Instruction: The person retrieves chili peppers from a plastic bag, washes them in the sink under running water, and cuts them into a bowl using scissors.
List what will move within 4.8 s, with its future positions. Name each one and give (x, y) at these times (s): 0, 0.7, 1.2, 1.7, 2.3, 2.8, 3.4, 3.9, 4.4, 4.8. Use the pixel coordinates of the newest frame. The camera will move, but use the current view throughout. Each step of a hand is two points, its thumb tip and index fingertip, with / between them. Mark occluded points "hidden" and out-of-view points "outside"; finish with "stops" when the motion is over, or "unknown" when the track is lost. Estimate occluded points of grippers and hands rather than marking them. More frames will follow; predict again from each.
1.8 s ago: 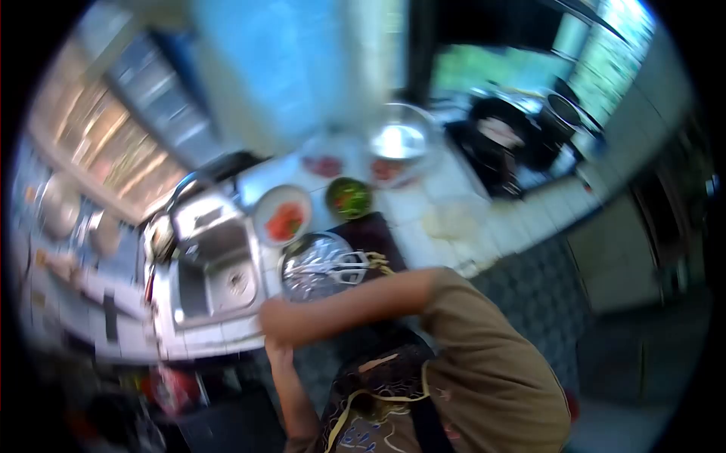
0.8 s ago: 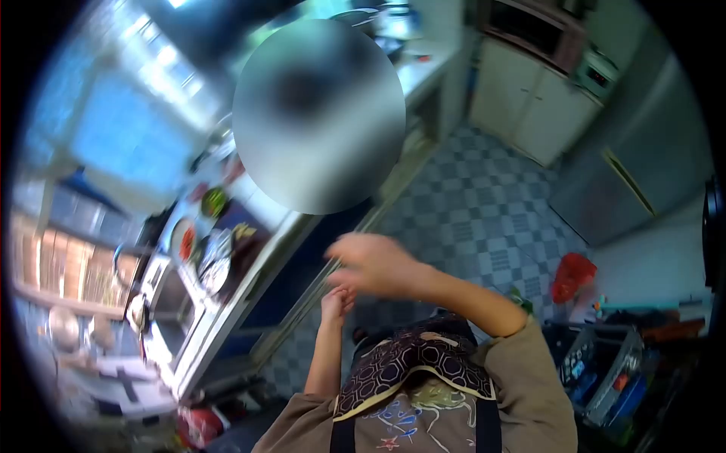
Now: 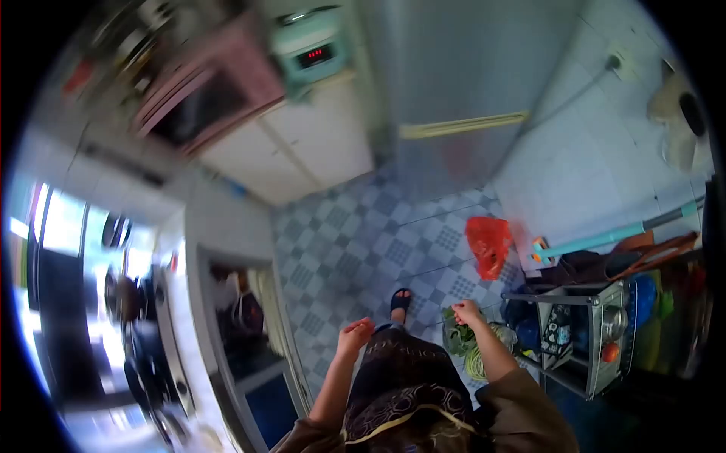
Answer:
red plastic bag: (489, 243) (493, 237) (511, 213) (517, 180) (509, 177) (522, 191) (547, 203) (556, 179) (555, 163) hidden
bunch of red and green chili peppers: hidden hidden hidden hidden hidden hidden (537, 239) (565, 217) (509, 175) outside
left hand: (366, 325)/(370, 321) (482, 237)/(482, 237) (500, 220)/(501, 214) (535, 167)/(535, 171) (553, 130)/(545, 131) (541, 146)/(542, 148) (551, 178)/(549, 181) (557, 189)/(548, 184) (470, 197)/(469, 178) outside
right hand: (452, 307)/(454, 311) (499, 245)/(513, 245) (520, 206)/(515, 205) (524, 195)/(520, 191) (499, 199)/(496, 197) (508, 200)/(503, 197) (538, 231)/(534, 231) (566, 214)/(562, 214) (506, 180)/(504, 159) outside

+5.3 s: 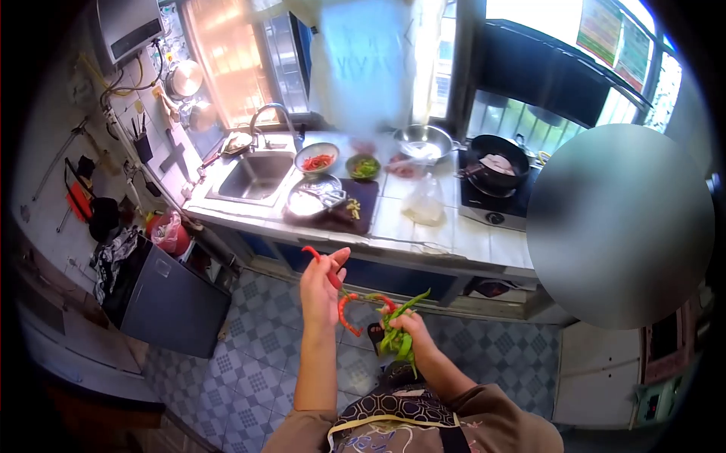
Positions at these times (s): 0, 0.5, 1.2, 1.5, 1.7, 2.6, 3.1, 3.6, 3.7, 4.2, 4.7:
bunch of red and green chili peppers: (391, 326) (312, 191) (273, 148) (299, 124) (303, 127) (251, 158) (254, 168) (244, 170) (243, 170) (249, 165) (265, 169)
black faucet lever: hidden hidden (279, 112) (288, 118) (294, 121) (304, 133) stops
left hand: (327, 258)/(338, 263) (279, 174)/(284, 176) (262, 150)/(268, 149) (259, 165)/(262, 165) (257, 164)/(259, 164) (249, 154)/(254, 155) (252, 161)/(254, 161) (241, 166)/(244, 166) (242, 167)/(245, 167) (250, 164)/(253, 165) (267, 163)/(267, 165)
right hand: (395, 320)/(387, 310) (318, 180)/(310, 181) (275, 141)/(278, 139) (297, 119)/(298, 120) (298, 122)/(299, 125) (254, 150)/(257, 157) (277, 155)/(275, 156) (253, 156)/(261, 157) (254, 155)/(258, 157) (250, 153)/(253, 160) (285, 168)/(290, 169)

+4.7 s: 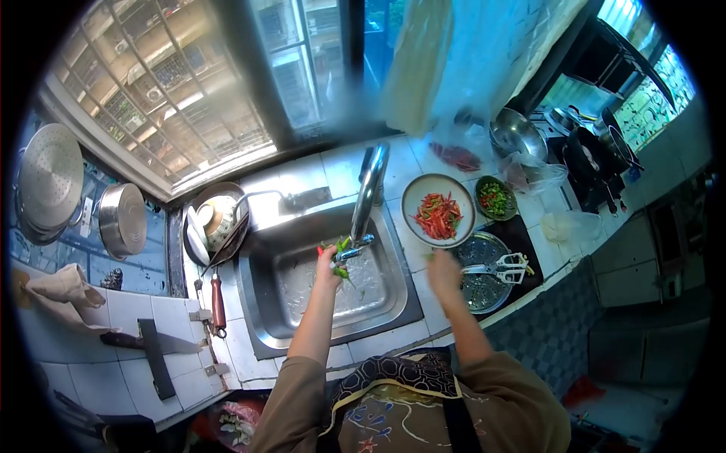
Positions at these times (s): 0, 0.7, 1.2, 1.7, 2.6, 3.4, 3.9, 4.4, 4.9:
bunch of red and green chili peppers: (338, 258) (317, 256) (314, 259) (317, 267) (326, 263) (333, 252) (327, 260) (330, 249) (323, 256)
left hand: (333, 246)/(333, 248) (317, 256)/(315, 249) (308, 257)/(305, 256) (310, 254)/(311, 255) (307, 248)/(316, 246) (317, 251)/(321, 251) (320, 259)/(329, 251) (329, 248)/(335, 244) (326, 250)/(335, 247)
right hand: (427, 260)/(435, 258) (319, 246)/(323, 252) (331, 238)/(326, 247) (333, 237)/(331, 242) (327, 270)/(327, 262) (338, 252)/(345, 254) (330, 260)/(333, 258) (333, 247)/(344, 247) (331, 251)/(336, 250)

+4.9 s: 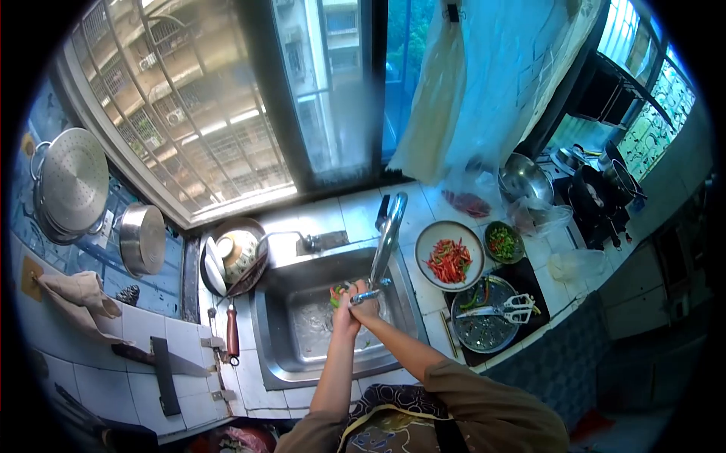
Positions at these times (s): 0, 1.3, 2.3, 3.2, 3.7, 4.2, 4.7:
bunch of red and green chili peppers: (339, 296) (344, 301) (315, 322) (358, 326) (474, 309) (484, 324) (484, 324)
white-handled kitchen scissors: (506, 310) (506, 310) (506, 310) (500, 314) (544, 315) (540, 305) (535, 326)
left hand: (342, 291)/(351, 288) (339, 286)/(347, 289) (332, 325)/(332, 330) (386, 327)/(384, 330) (506, 313)/(497, 309) (496, 317)/(490, 310) (496, 309)/(492, 308)
right hand: (347, 292)/(352, 291) (407, 221)/(407, 220) (410, 289)/(412, 286) (521, 317)/(522, 312) (554, 322)/(549, 321) (550, 316)/(548, 314) (541, 336)/(539, 330)

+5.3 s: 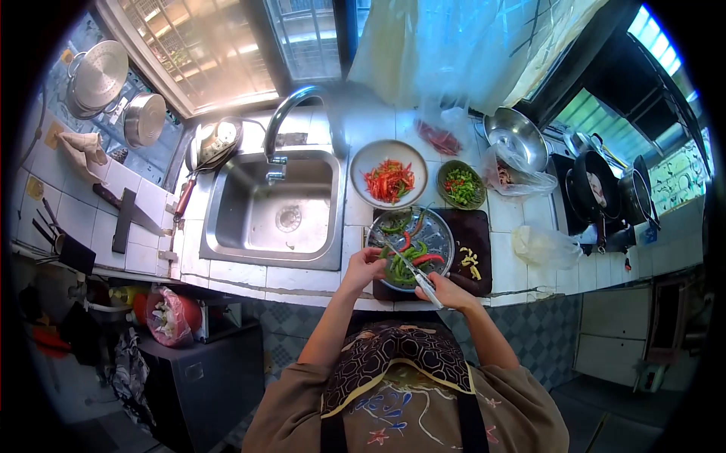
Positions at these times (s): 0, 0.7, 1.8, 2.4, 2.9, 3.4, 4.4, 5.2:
white-handled kitchen scissors: (419, 277) (468, 254) (481, 229) stops
single green chili pepper: (383, 251) (447, 215) (469, 195) (464, 194) (464, 191) (464, 194) (460, 193) (460, 189)
left hand: (385, 260)/(384, 253) (444, 227)/(442, 216) (464, 205)/(460, 200) (459, 203)/(456, 197) (461, 200)/(458, 196) (463, 203)/(460, 200) (457, 201)/(454, 196) (461, 196)/(455, 192)
right hand: (417, 292)/(426, 287) (462, 267)/(465, 267) (481, 225)/(479, 240) (482, 222)/(474, 241) (485, 223)/(476, 243) (486, 222)/(480, 240) (478, 231)/(477, 243) (479, 230)/(480, 246)

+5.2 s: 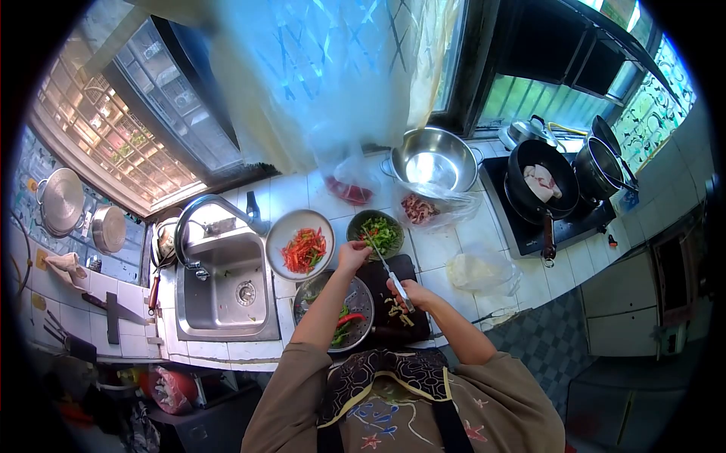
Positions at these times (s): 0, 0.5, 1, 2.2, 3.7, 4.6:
white-handled kitchen scissors: (392, 276) (393, 276) (393, 276) (393, 278) (420, 304) (392, 308)
left hand: (371, 249)/(366, 245) (370, 254)/(367, 253) (368, 252)/(365, 250) (366, 249)/(366, 248) (376, 296)/(376, 291) (329, 301)/(321, 303)
right hand: (387, 284)/(396, 297) (387, 280)/(396, 294) (387, 281)/(395, 295) (387, 286)/(396, 297) (406, 305)/(413, 310) (391, 325)/(400, 319)

